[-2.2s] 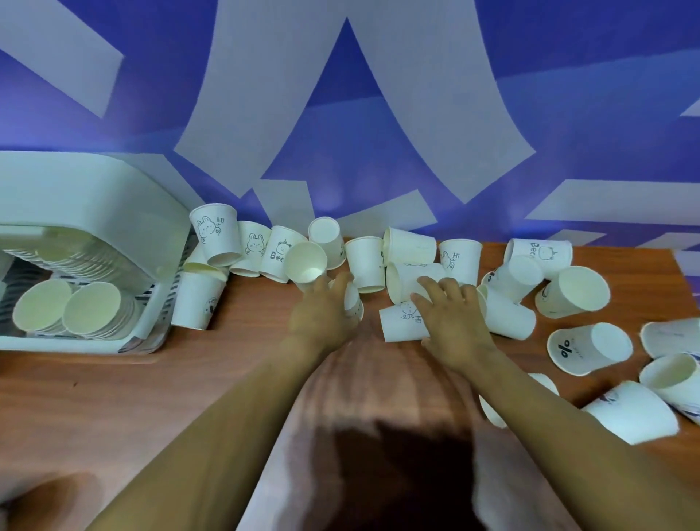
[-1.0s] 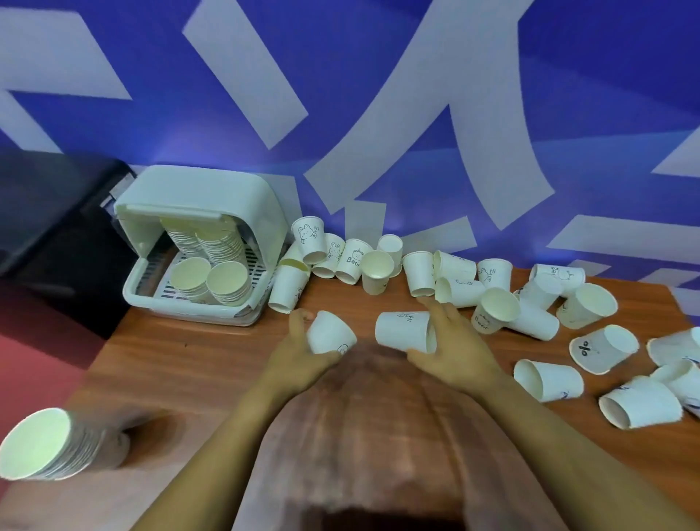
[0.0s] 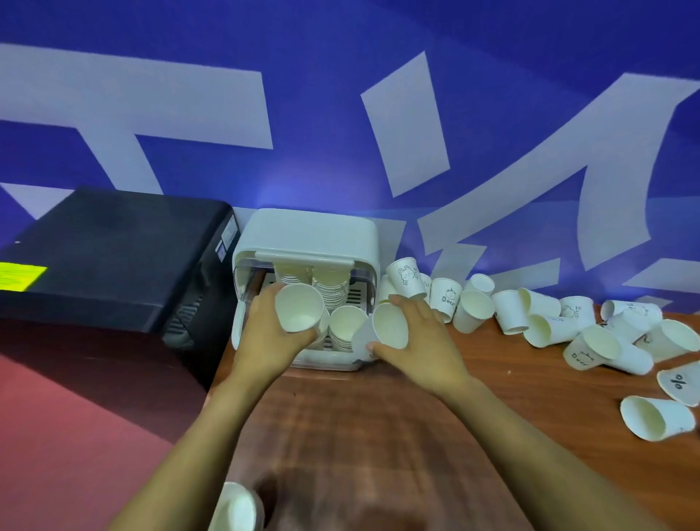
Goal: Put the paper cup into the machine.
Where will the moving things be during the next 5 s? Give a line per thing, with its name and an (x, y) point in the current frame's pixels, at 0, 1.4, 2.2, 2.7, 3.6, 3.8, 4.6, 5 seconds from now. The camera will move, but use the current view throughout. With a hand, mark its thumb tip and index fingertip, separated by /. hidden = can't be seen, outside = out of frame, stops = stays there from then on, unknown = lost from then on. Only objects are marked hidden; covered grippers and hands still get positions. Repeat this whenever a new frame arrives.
white paper cup: (301, 310) (311, 322) (302, 320) stops
white paper cup with cartoon print: (381, 331) (348, 324) stops
left hand: (321, 333)/(297, 288) (324, 345)/(294, 294) (444, 390)/(436, 344) (629, 465)/(608, 409) outside/(675, 417) outside/(676, 391) (680, 451)/(649, 414) (690, 427)/(646, 379)
right hand: (369, 343)/(389, 293) (355, 351)/(361, 305) (485, 395)/(487, 355) outside outside outside outside outside

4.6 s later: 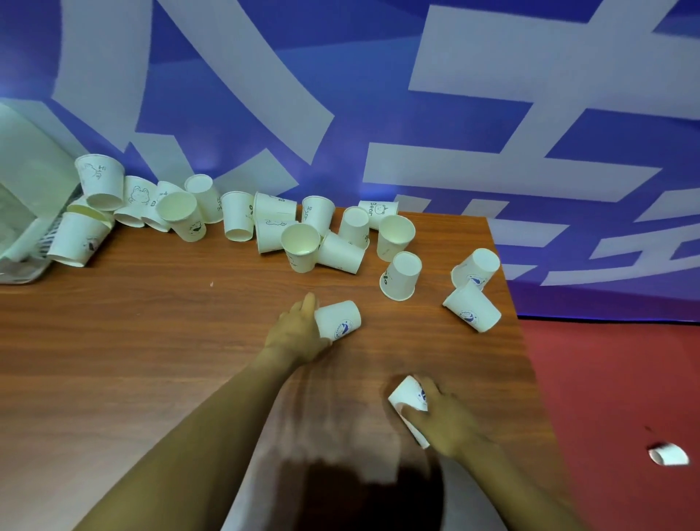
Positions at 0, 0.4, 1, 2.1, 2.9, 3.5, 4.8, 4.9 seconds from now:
white paper cup with blue logo: (338, 320) (267, 299) (112, 303) outside outside hidden outside outside
white paper cup with blue logo: (411, 407) (345, 360) (215, 332) outside outside outside stops
left hand: (330, 341)/(315, 308) (262, 310)/(245, 266) (98, 304)/(97, 261) outside outside outside (189, 339)/(202, 303) (208, 349)/(221, 311)
right hand: (399, 402)/(410, 370) (342, 363)/(364, 338) (198, 342)/(237, 294) outside outside outside (248, 380)/(263, 343) (268, 375)/(284, 337)

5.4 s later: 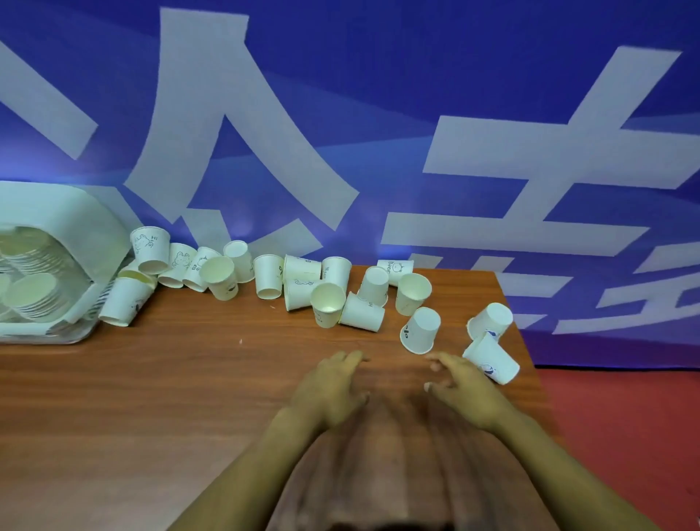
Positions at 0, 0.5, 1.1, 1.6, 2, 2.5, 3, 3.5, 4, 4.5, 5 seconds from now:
white paper cup with blue logo: (491, 358) (491, 358) (501, 361) (488, 352) (405, 325) (230, 343) (177, 359) (104, 347) outside outside outside
white paper cup with blue logo: (490, 322) (498, 318) (489, 322) (496, 318) (456, 329) (340, 345) (295, 347) (221, 339) (79, 339) (23, 282) (14, 286)
left hand: (369, 391)/(369, 356) (478, 372)/(475, 344) (479, 354)/(498, 331) (492, 372)/(475, 333) (415, 344)/(389, 305) (232, 352)/(220, 304) (180, 358)/(165, 312) (105, 352)/(99, 302) outside outside outside
right hand: (423, 385)/(421, 357) (509, 335)/(504, 311) (497, 330)/(490, 299) (499, 323)/(509, 288) (454, 331)/(460, 301) (319, 342)/(344, 319) (279, 340)/(306, 324) (200, 337)/(221, 316) (42, 342)/(92, 309) outside/(17, 249) outside/(3, 255)

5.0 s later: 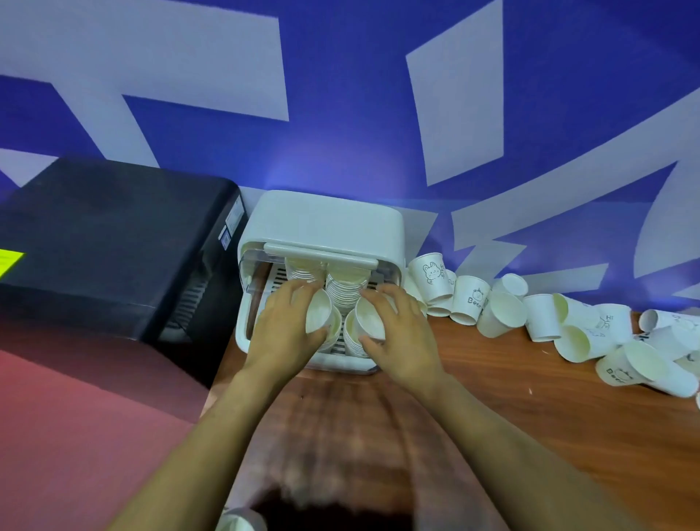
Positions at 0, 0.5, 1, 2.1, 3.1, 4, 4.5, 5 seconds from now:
white paper cup with cartoon print: (631, 365) (631, 365) (631, 365) (631, 365) (646, 368) (622, 428) (490, 421) (351, 390)
white paper cup with cartoon print: (675, 379) (675, 379) (675, 379) (675, 379) (651, 403) (664, 427) (550, 411) (435, 382)
left hand: (327, 325)/(318, 281) (334, 346)/(319, 292) (396, 362)/(390, 299) (691, 472)/(668, 409) (652, 382)/(652, 347) (645, 448)/(611, 385) (499, 440)/(494, 367) (354, 406)/(356, 334)
right hand: (360, 332)/(363, 291) (357, 357)/(361, 307) (445, 401)/(450, 351) outside (668, 427)/(655, 379) (672, 459)/(670, 389) (555, 448)/(557, 373) (431, 416)/(446, 336)

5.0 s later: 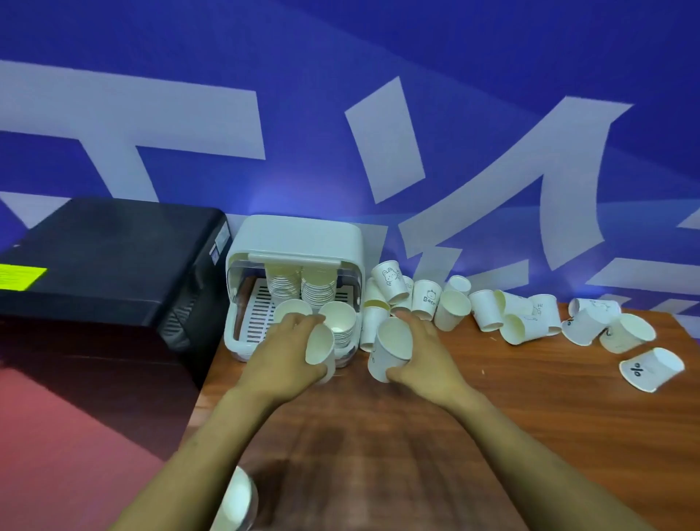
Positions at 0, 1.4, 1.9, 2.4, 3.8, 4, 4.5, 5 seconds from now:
white paper cup with cartoon print: (320, 350) (306, 319) (305, 316) (296, 314) stops
white paper cup with cartoon print: (390, 348) (339, 316) stops
white paper cup with cartoon print: (524, 328) (524, 328) (524, 328) (524, 328) (540, 340) (538, 342) (549, 347) (556, 349)
white paper cup with percent sign: (651, 369) (651, 369) (651, 369) (651, 369) (649, 358) (647, 361) (649, 367) (618, 359)
left hand: (324, 364)/(323, 310) (312, 331)/(307, 294) (315, 333)/(305, 287) (388, 355)/(383, 317) (552, 357)/(526, 321) (547, 355)/(523, 324) (565, 358)/(540, 326) (591, 359)/(555, 323)
right hand: (388, 372)/(395, 310) (334, 330)/(348, 286) (349, 334)/(361, 299) (431, 370)/(432, 345) (650, 367)/(670, 342) (652, 361)/(682, 343) (650, 366)/(665, 354) (630, 353)/(632, 344)

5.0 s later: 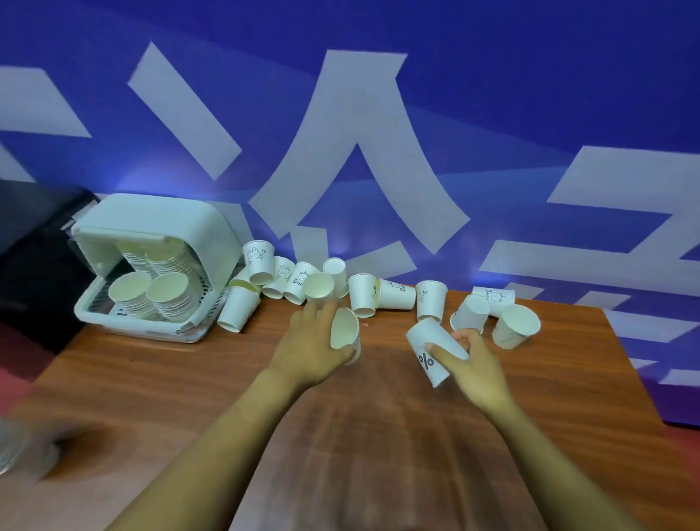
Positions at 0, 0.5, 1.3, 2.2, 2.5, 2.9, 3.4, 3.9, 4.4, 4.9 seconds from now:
white paper cup with cartoon print: (346, 333) (227, 328) (61, 288) (124, 281) (135, 288) (130, 287) (124, 287) stops
white paper cup with percent sign: (435, 350) (338, 352) (172, 306) (155, 286) (163, 293) stops
white paper cup with small dark print: (238, 308) (238, 308) (238, 308) (238, 308) (238, 308) (238, 308) (238, 308) (339, 407) (346, 409) (322, 386)
white paper cup: (362, 294) (362, 294) (362, 294) (362, 294) (362, 294) (362, 294) (362, 294) (362, 294) (356, 287) (356, 281)
left hand: (357, 345)/(346, 305) (229, 342)/(233, 293) (58, 298)/(54, 257) (122, 290)/(121, 259) (132, 303)/(133, 266) (127, 287)/(121, 248) (240, 344)/(246, 301) (322, 395)/(326, 347) (337, 380)/(338, 349) (309, 367)/(303, 342)
right hand: (429, 343)/(448, 334) (323, 346)/(360, 316) (142, 322)/(182, 289) (142, 293)/(146, 254) (148, 313)/(159, 266) (175, 319)/(186, 272) (283, 358)/(306, 316) (345, 316)/(363, 285) (345, 295)/(366, 272) (338, 288)/(365, 265)

